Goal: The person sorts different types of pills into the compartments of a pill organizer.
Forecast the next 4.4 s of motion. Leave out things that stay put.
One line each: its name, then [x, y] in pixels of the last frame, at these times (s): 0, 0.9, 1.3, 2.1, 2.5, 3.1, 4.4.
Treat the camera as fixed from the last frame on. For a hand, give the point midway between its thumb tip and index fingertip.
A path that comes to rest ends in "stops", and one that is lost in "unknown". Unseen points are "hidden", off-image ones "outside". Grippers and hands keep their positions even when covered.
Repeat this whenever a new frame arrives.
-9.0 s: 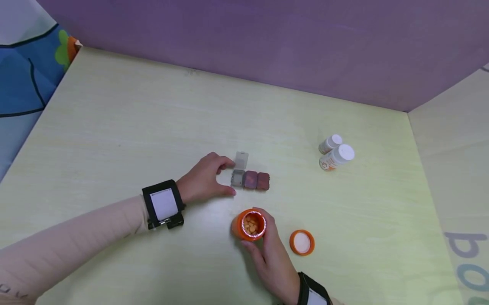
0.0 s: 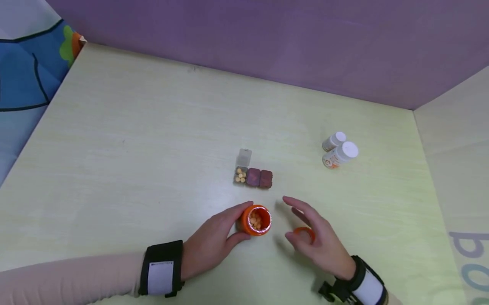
orange bottle cap: [304, 237] [304, 238] [305, 230] [296, 219] [275, 217] [266, 219] [263, 218]
right hand: [280, 214] [299, 235] [300, 224] [288, 211] [268, 213] [258, 216] [259, 214]

